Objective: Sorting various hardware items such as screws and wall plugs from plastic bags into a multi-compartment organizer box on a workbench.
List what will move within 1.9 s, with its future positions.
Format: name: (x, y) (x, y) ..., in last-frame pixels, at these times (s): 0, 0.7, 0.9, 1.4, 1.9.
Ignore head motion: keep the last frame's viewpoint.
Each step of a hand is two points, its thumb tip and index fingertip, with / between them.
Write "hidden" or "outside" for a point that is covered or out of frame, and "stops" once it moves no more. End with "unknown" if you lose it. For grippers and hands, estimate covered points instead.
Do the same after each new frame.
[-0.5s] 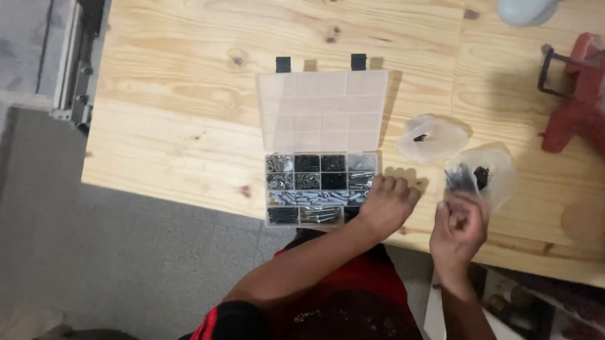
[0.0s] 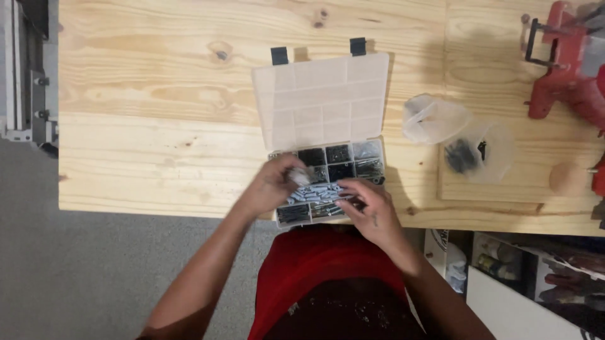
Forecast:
small clear bag of brass hardware: (300, 177) (312, 176) (311, 177) (315, 179) (308, 180)
clear organizer box with hinged lid: (325, 144) (325, 144) (325, 144) (325, 144) (327, 162)
left hand: (300, 188)/(308, 172) (311, 186)/(311, 184) (310, 185)/(308, 183) (312, 194)/(315, 186) (249, 172)/(228, 150)
right hand: (340, 202)/(338, 185) (316, 178)/(313, 171) (315, 181)/(320, 182) (315, 177)/(325, 169) (393, 124)/(385, 97)

